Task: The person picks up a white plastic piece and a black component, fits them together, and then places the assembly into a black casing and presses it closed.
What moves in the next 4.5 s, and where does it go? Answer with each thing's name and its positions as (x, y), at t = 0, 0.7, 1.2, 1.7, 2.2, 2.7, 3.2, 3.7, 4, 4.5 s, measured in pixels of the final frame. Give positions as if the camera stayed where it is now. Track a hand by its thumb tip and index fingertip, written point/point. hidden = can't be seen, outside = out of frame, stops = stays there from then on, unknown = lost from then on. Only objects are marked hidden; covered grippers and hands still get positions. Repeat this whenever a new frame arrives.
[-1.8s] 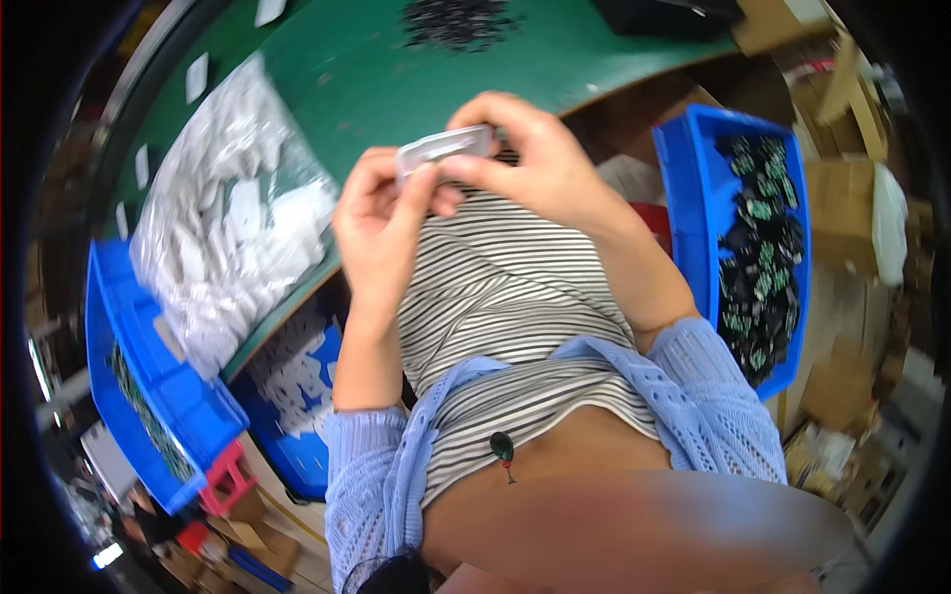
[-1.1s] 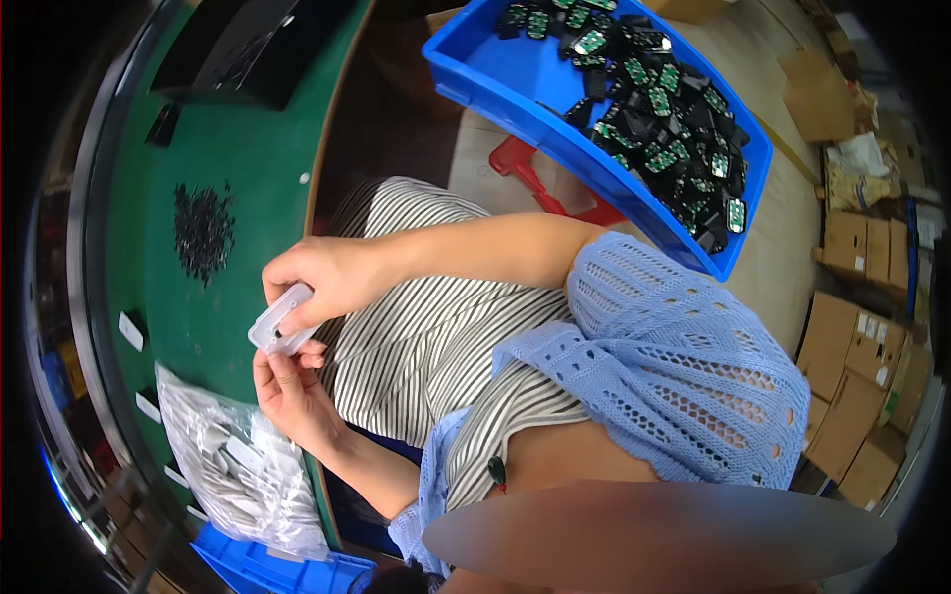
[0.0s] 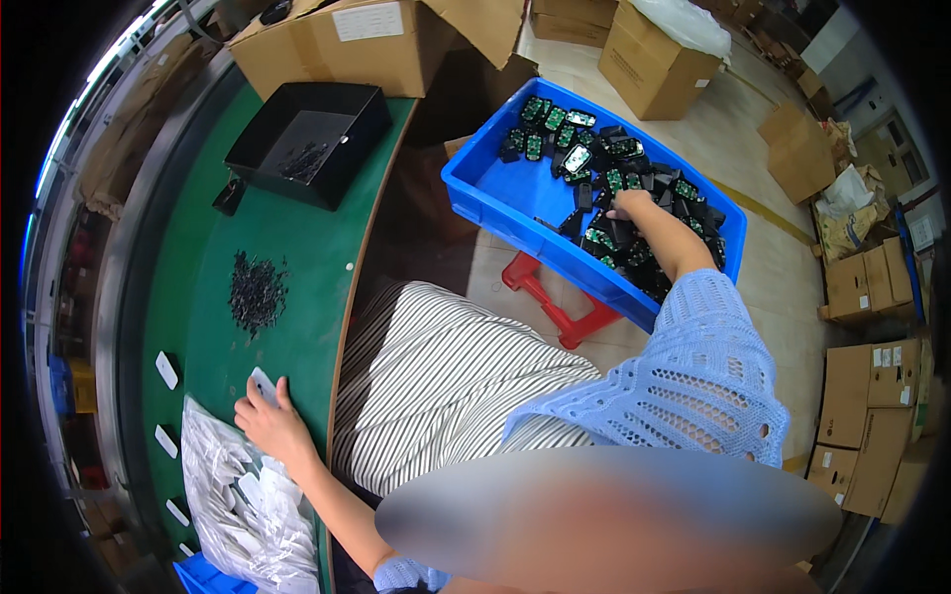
white plastic cover: (263, 386) (267, 391) (260, 411) (252, 413) (244, 416) (235, 418) (174, 329) (171, 346) stops
black casing: hidden (353, 249) (318, 304) (294, 373) (294, 373) (291, 357) hidden hidden hidden hidden
left hand: (278, 378)/(247, 380) (297, 378)/(272, 362) (300, 388)/(270, 371) (290, 400)/(279, 373) (309, 398)/(279, 374) (268, 360)/(271, 354) (175, 314)/(184, 314) (173, 324)/(185, 339) (138, 380)/(155, 397) (263, 483)/(239, 473)
right hand: (607, 217)/(621, 203) (351, 255)/(342, 230) (329, 301)/(307, 283) (305, 366)/(281, 358) (306, 366)/(281, 361) (256, 343)/(245, 341) (281, 277)/(281, 256) (294, 279)/(294, 275) (291, 276)/(290, 270) (281, 267)/(283, 263)

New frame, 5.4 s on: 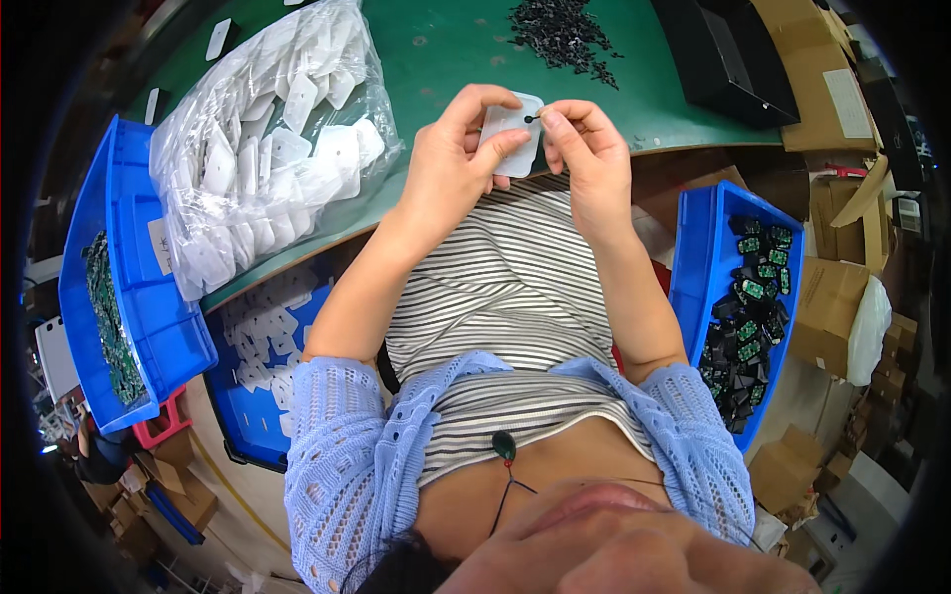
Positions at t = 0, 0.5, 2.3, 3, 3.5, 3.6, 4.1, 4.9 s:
white plastic cover: (511, 134) (516, 146) (474, 149) (397, 75) (438, 68) (446, 67) (442, 91) (461, 125)
small black component: (530, 119) (528, 128) hidden (397, 73) (438, 68) (446, 68) (445, 86) hidden
black casing: hidden hidden hidden hidden hidden hidden (639, 125) (498, 119)
left hand: (525, 133)/(517, 102) (526, 150)/(524, 112) (496, 158)/(501, 150) (409, 47)/(391, 40) (465, 79)/(448, 43) (470, 79)/(452, 43) (447, 107)/(441, 63) (447, 130)/(468, 92)
right hand: (548, 114)/(545, 110) (539, 138)/(546, 137) (523, 160)/(542, 148) (711, 302)/(729, 317) (717, 303)/(724, 294) (726, 286)/(735, 278) (627, 143)/(635, 119) (531, 129)/(513, 98)

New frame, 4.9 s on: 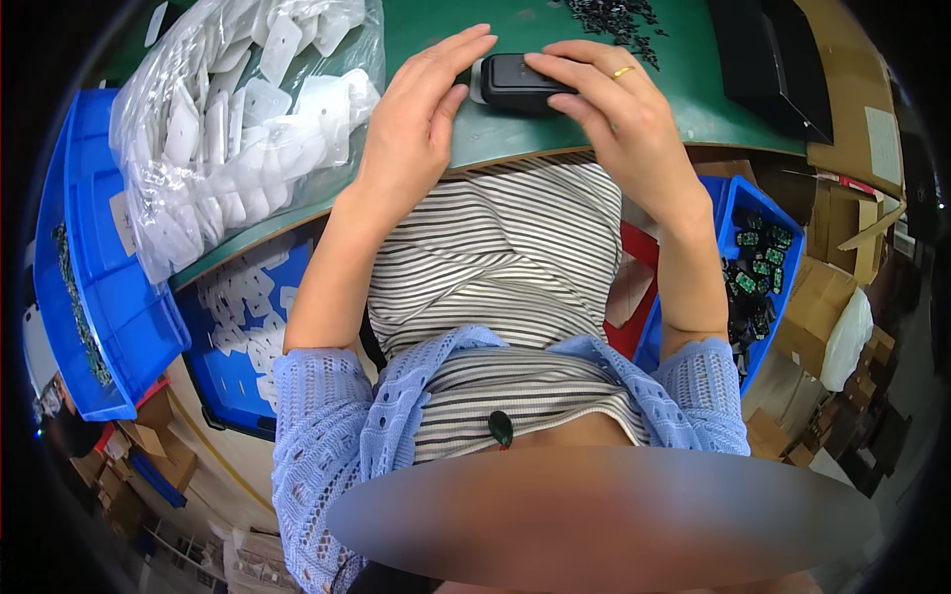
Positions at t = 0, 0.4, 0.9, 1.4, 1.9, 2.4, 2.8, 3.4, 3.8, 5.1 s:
white plastic cover: (478, 82) hidden hidden hidden hidden hidden hidden hidden hidden outside
white plastic cover: hidden hidden hidden hidden hidden hidden (471, 49) (525, 68) (525, 80) (379, 1)
small black component: hidden hidden hidden hidden hidden hidden (534, 64) (520, 78) (517, 87) outside
left hand: (462, 85)/(494, 46) (458, 104)/(494, 68) outside outside (305, 1)/(282, 10) (281, 48)/(268, 13) (475, 66)/(482, 45) (521, 94)/(533, 72) (528, 101)/(523, 88) outside
right hand: (562, 97)/(548, 61) (535, 100)/(519, 68) (621, 36)/(619, 19) (600, 56)/(631, 33) (628, 49)/(633, 46) (629, 50)/(627, 44) (553, 69)/(548, 59) (548, 89)/(549, 84) (548, 94)/(552, 90) (723, 248)/(734, 258)

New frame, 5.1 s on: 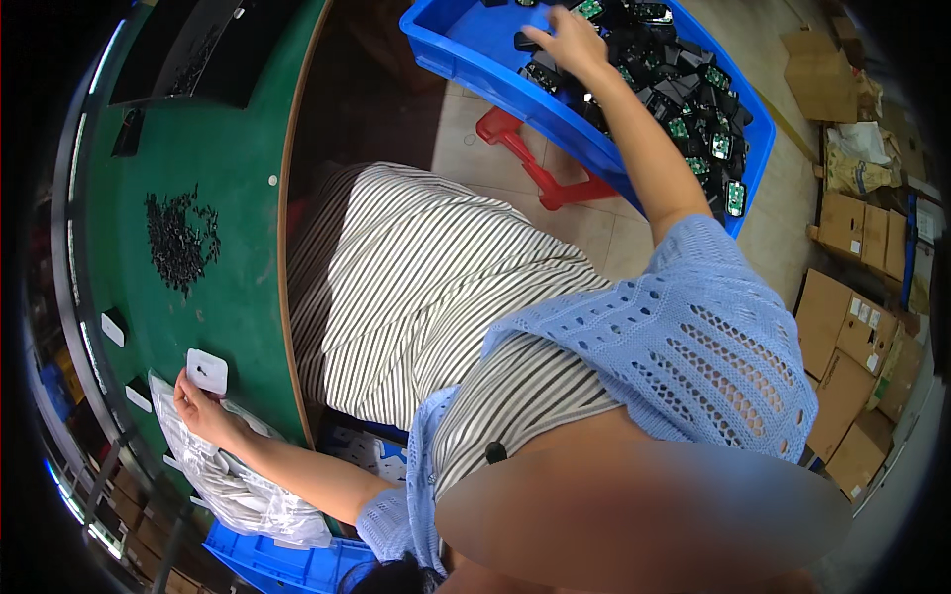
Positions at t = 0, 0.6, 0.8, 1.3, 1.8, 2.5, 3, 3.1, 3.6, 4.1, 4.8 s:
white plastic cover: (207, 371) (211, 352) (213, 346) (266, 307) (114, 336) stops
small black component: (204, 370) (208, 352) (210, 348) (254, 323) hidden hidden hidden hidden hidden hidden hidden
black casing: hidden (569, 65) (435, 52) (242, 230) (245, 324) (254, 326) hidden hidden hidden hidden hidden
left hand: (181, 374)/(183, 367) (218, 336)/(191, 350) (220, 338)/(193, 347) (270, 337)/(234, 332) (247, 363)/(217, 349) (281, 348)/(241, 338) (148, 293)/(145, 296) (120, 276)/(126, 273) (108, 275)/(125, 283) (266, 436)/(240, 430) (216, 447)/(212, 458)
right hand: (518, 37)/(541, 21) (565, 67)/(561, 51) (443, 36)/(421, 22) (244, 190)/(211, 240) (258, 303)/(220, 310) (268, 318)/(238, 324) (227, 229)/(214, 224) (241, 229)/(231, 230) (247, 229)/(227, 208) (223, 213)/(213, 208) (208, 185)/(208, 178)

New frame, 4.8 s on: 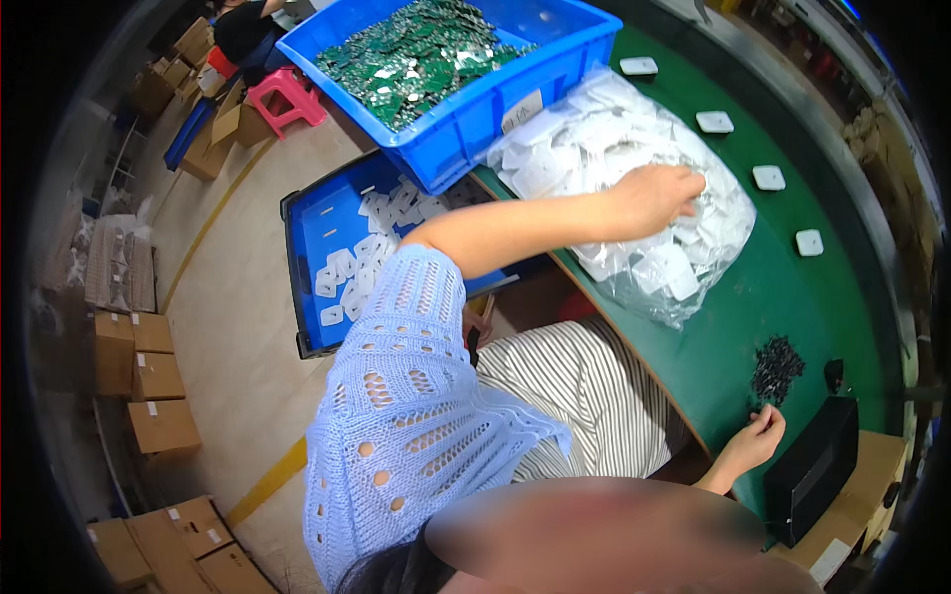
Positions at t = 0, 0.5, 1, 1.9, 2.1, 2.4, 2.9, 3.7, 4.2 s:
white plastic cover: hidden (737, 335) (718, 395) (690, 377) (693, 375) (692, 373) (669, 370) (700, 243) (716, 272)
small black component: hidden hidden hidden (691, 377) (682, 375) (680, 372) (692, 322) (703, 243) hidden
left hand: (692, 216)/(692, 199) (736, 338)/(742, 329) (720, 401)/(727, 394) (706, 382)/(724, 370) (699, 382)/(709, 371) (700, 387)/(700, 384) (693, 388)/(695, 386) (723, 236)/(720, 231) (724, 298)/(742, 269)
right hand: (767, 407)/(767, 406) (760, 372)/(762, 371) (741, 391)/(756, 389) (711, 402)/(714, 404) (706, 399)/(710, 402) (704, 394)/(707, 396) (695, 400)/(709, 399) (648, 555)/(637, 572) (614, 565)/(613, 568)

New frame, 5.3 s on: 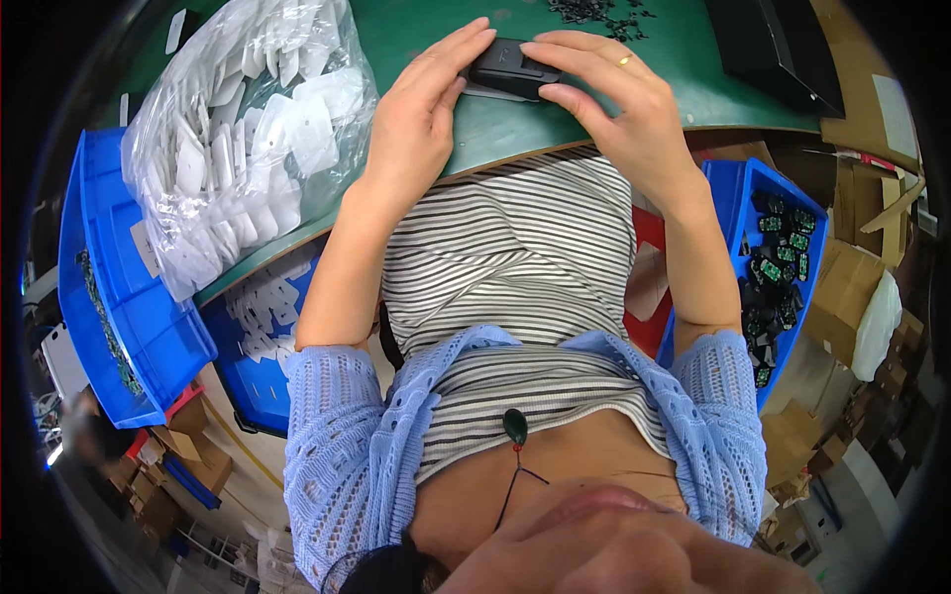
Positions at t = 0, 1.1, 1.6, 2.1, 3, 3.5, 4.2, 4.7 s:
white plastic cover: (493, 92) outside outside outside outside outside hidden hidden
white plastic cover: hidden hidden hidden hidden hidden (528, 79) (518, 46) (556, 71)
left hand: (463, 76)/(493, 34) outside outside (327, 142)/(325, 110) (472, 14)/(463, 3) (491, 56)/(495, 46) (506, 74)/(494, 75) (525, 83)/(524, 77)
right hand: (551, 87)/(534, 51) (620, 18)/outside (607, 22)/(617, 14) (595, 6)/(604, 4) outside (528, 42)/(523, 32) (520, 64)/(535, 63) (555, 82)/(569, 59)

